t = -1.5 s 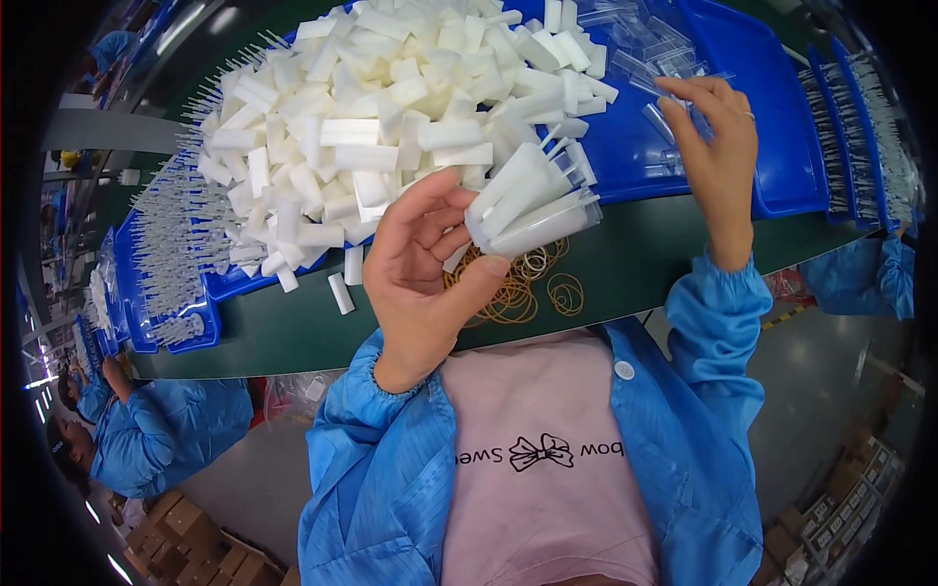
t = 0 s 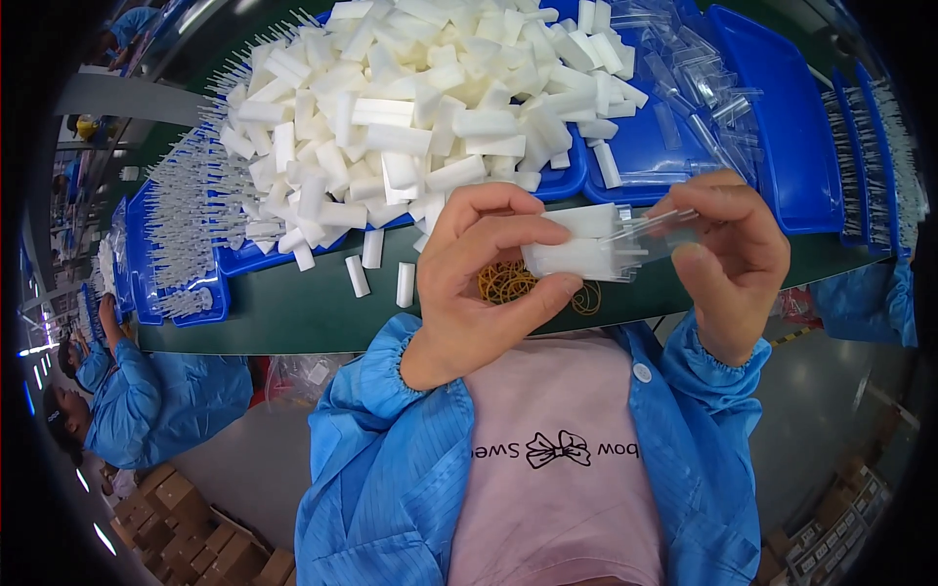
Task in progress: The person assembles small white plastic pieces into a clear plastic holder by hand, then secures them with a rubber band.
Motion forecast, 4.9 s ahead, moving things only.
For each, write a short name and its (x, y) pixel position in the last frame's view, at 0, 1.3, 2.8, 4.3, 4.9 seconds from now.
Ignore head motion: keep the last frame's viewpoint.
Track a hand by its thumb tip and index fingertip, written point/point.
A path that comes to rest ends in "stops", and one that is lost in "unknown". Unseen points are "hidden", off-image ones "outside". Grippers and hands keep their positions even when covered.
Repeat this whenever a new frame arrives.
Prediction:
round holder with white pieces and clear sleeves: (580, 243) (595, 250) (602, 279) (581, 255) (577, 267)
clear plastic sleeve: (657, 229) (663, 269) hidden hidden hidden
clear plastic sleeve: hidden hidden hidden (661, 238) (634, 262)
left hand: (568, 285)/(558, 232) (549, 297)/(540, 199) (554, 340)/(547, 255) (532, 302)/(542, 248) (551, 284)/(555, 253)
right hand: (672, 251)/(677, 194) (680, 280)/(691, 248) (646, 350)/(669, 318) (650, 257)/(686, 197) (617, 290)/(664, 220)

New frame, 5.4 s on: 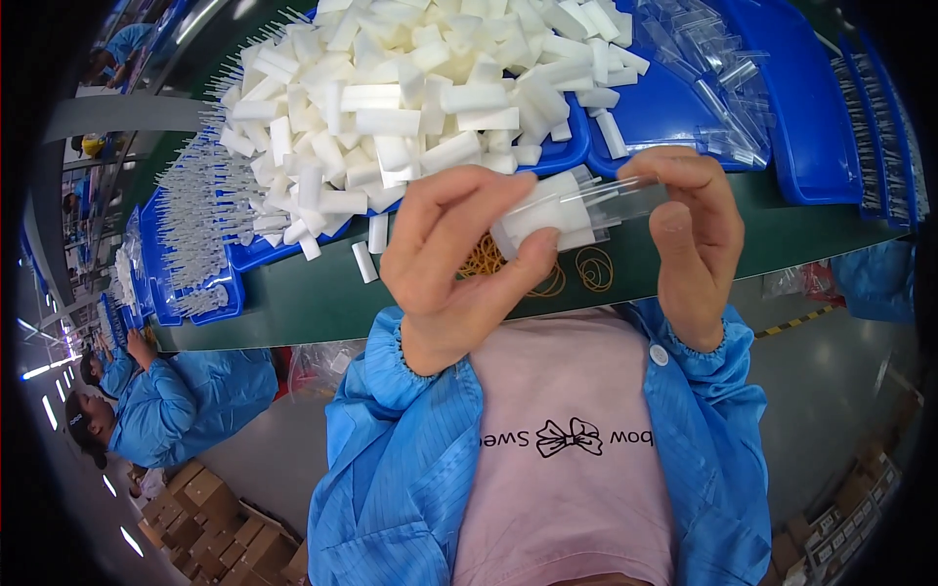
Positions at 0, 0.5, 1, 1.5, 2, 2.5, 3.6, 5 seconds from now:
round holder with white pieces and clear sleeves: (550, 215) (573, 207) (606, 231) (610, 229) (476, 226) (361, 247) (522, 264) (561, 252)
clear plastic sleeve: (624, 199) (641, 201) (627, 251) (618, 253) hidden hidden hidden hidden
yellow rubber band: hidden hidden hidden hidden hidden hidden (578, 259) (517, 276)
left hand: (543, 235)/(520, 188) (543, 270)/(526, 196) (568, 297)/(560, 230) (568, 287)/(567, 213) (522, 258)/(498, 167) (418, 248)/(395, 190) (565, 265)/(557, 233) (579, 287)/(589, 179)
right hand: (627, 215)/(649, 166) (679, 197)/(682, 173) (664, 253)/(677, 226) (659, 258)/(672, 228) (623, 222)/(630, 198) (595, 205)/(589, 188) (588, 251)/(596, 249) (557, 385)/(569, 368)

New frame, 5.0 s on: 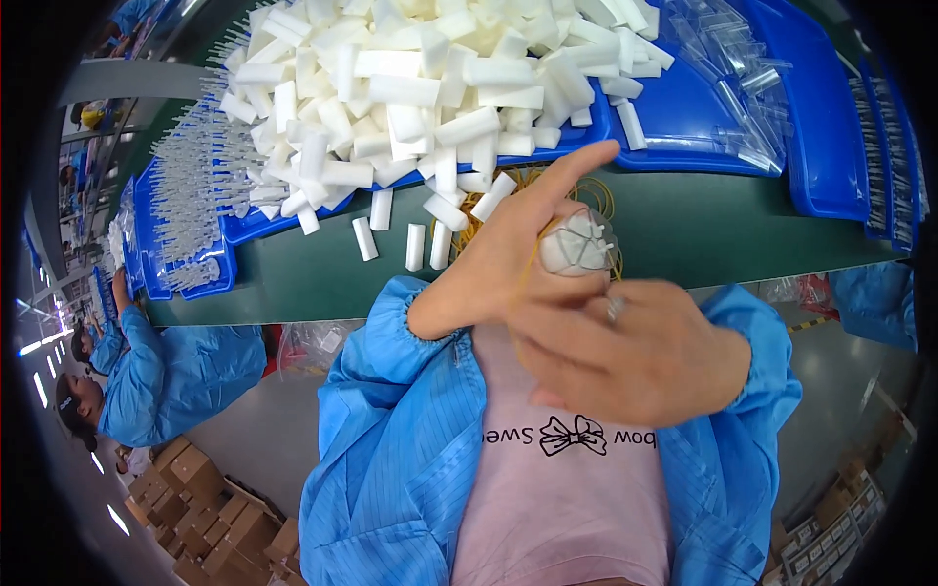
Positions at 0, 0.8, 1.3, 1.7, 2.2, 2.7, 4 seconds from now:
round holder with white pieces and clear sleeves: (576, 245) (573, 251) (598, 219) (608, 221) (598, 216) (611, 205) (590, 203)
yellow rubber band: (531, 267) (606, 247) (564, 222) (590, 209) (584, 196) (596, 180) (567, 196)
left hand: (592, 282)/(609, 171) (567, 239)/(572, 130) (587, 254)/(544, 117) (579, 273)/(539, 121) (573, 262)/(520, 115) (589, 270)/(525, 109) (582, 284)/(510, 110)
right hand: (566, 382)/(580, 365) (583, 294)/(571, 195) (586, 258)/(584, 199) (605, 288)/(612, 147) (601, 294)/(624, 132) (621, 259)/(642, 121) (576, 276)/(594, 166)

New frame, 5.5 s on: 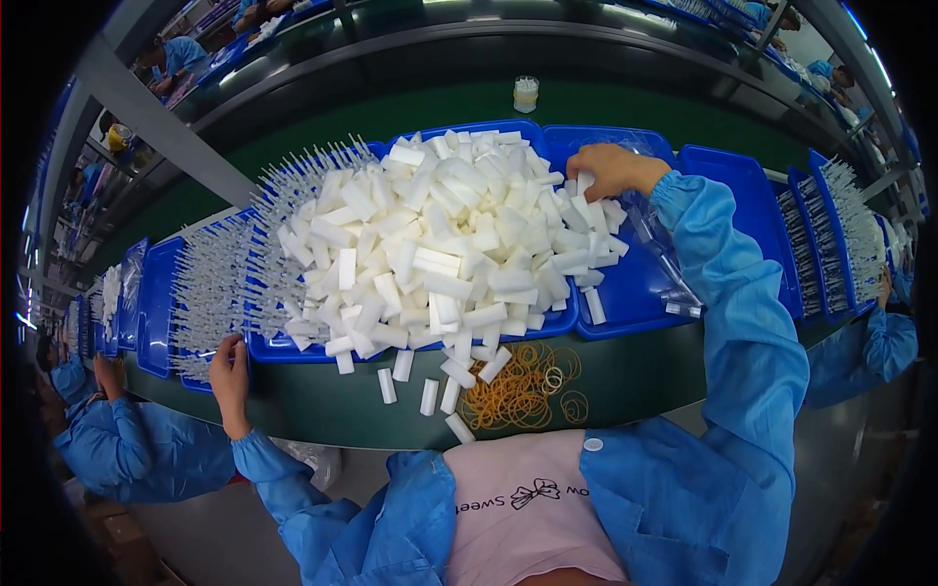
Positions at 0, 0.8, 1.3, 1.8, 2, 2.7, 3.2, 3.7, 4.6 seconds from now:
round plastic holder with thin prongs: hidden (216, 334) (217, 348) (328, 378) (508, 421) (568, 413) (562, 409) stops
white foam piece: (583, 185) (627, 157) (638, 240) (640, 339) (629, 352) (619, 360) (601, 364) (604, 369) (587, 398)
left hand: (239, 344)/(237, 337) (221, 334)/(215, 325) (219, 357)/(208, 344) (324, 395)/(309, 383) (488, 455)/(479, 431) (551, 446)/(558, 419) (542, 439)/(548, 412) (543, 435)/(549, 408) (555, 432)/(552, 383)
right hand: (587, 198)/(575, 181) (616, 173)/(610, 149) (588, 360)/(576, 334) (642, 326)/(631, 317) (649, 316)/(623, 321) (643, 338)/(623, 316) (619, 360)/(601, 328) (630, 370)/(615, 349) (601, 385)/(603, 369)

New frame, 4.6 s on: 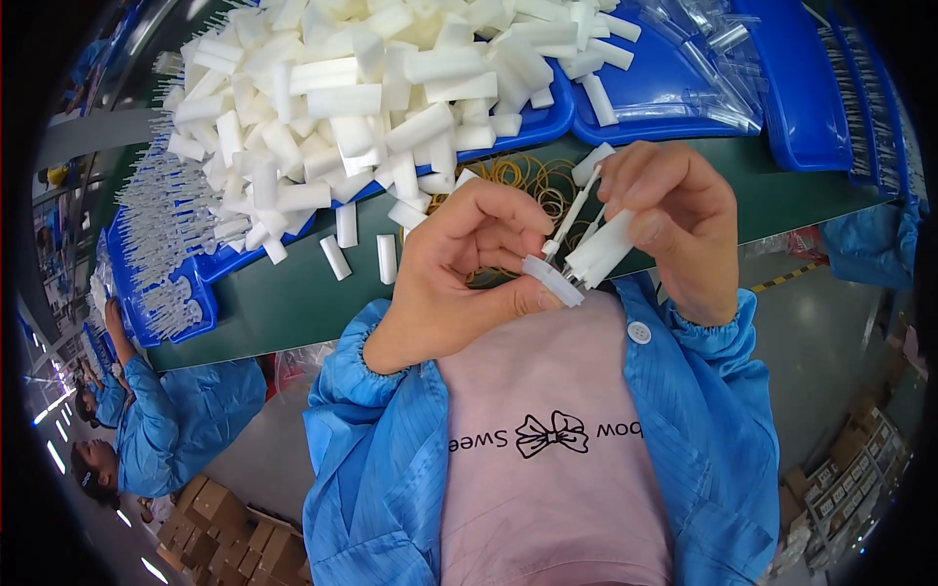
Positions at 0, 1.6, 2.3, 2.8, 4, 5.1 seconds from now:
round plastic holder with thin prongs: (570, 256) (529, 240) (560, 273) (553, 262) (535, 212) (570, 256)
white foam piece: (602, 249) (546, 230) (582, 269) (589, 274) hidden hidden
white foam piece: (592, 164) (595, 163) (618, 195) (581, 240) (546, 205) hidden
left hand: (556, 303)/(543, 224) (487, 266)/(507, 236) (518, 301)/(549, 279) (534, 291)/(519, 203) (508, 257)/(501, 224) (525, 279)/(553, 262)
right hand: (624, 227)/(626, 200) (590, 172)/(613, 150) (647, 197)/(623, 137) (613, 226)/(601, 198) (633, 200)/(640, 158) (642, 210)/(635, 169)

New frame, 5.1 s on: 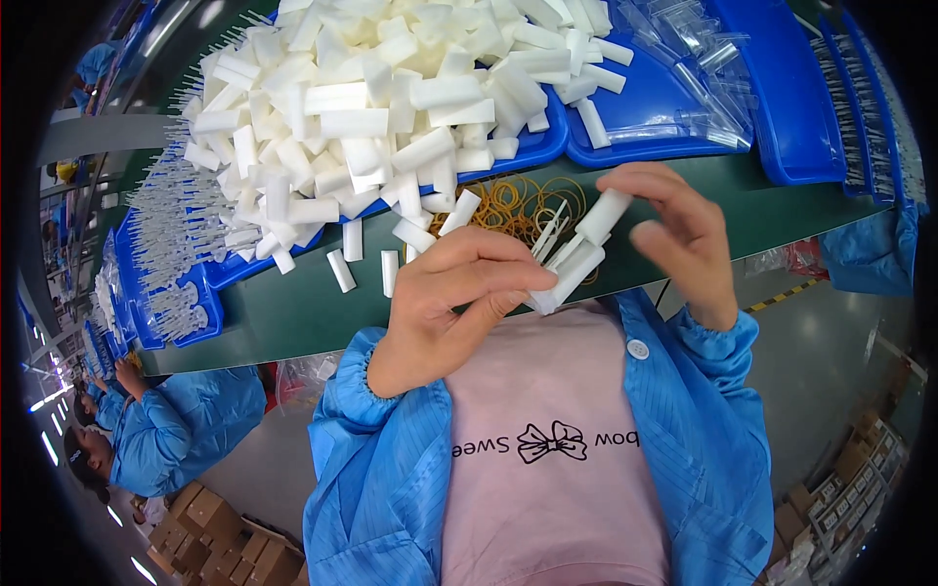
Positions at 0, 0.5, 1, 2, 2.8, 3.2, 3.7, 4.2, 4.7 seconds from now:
round plastic holder with thin prongs: (561, 270) (571, 265) (540, 218) (568, 262) (544, 227) (554, 241) (572, 256) (583, 270) (592, 275)
white foam piece: (604, 214) (581, 260) (543, 208) hidden hidden hidden hidden hidden hidden
white foam piece: (592, 123) (592, 123) (591, 117) (610, 200) (558, 227) (573, 248) (591, 268) (608, 288) (619, 296)
white foam piece: (613, 51) (613, 51) (613, 51) (613, 51) (613, 48) (632, 100) (615, 173) (639, 222) (648, 227)
left hand: (520, 292)/(545, 275) (533, 280)/(532, 240) (515, 258)/(510, 226) (515, 311)/(557, 291) (503, 267)/(514, 244) (505, 282)/(522, 259) (518, 312)/(544, 284) (538, 336)/(575, 323) (536, 339)/(571, 326)
right hand: (631, 226)/(624, 187) (609, 258)/(610, 232) (596, 128)/(608, 107) (630, 176)/(614, 129) (624, 56)/(619, 36) (651, 112)/(648, 91) (639, 174)/(628, 149) (656, 185)/(642, 203) (669, 201)/(657, 198)

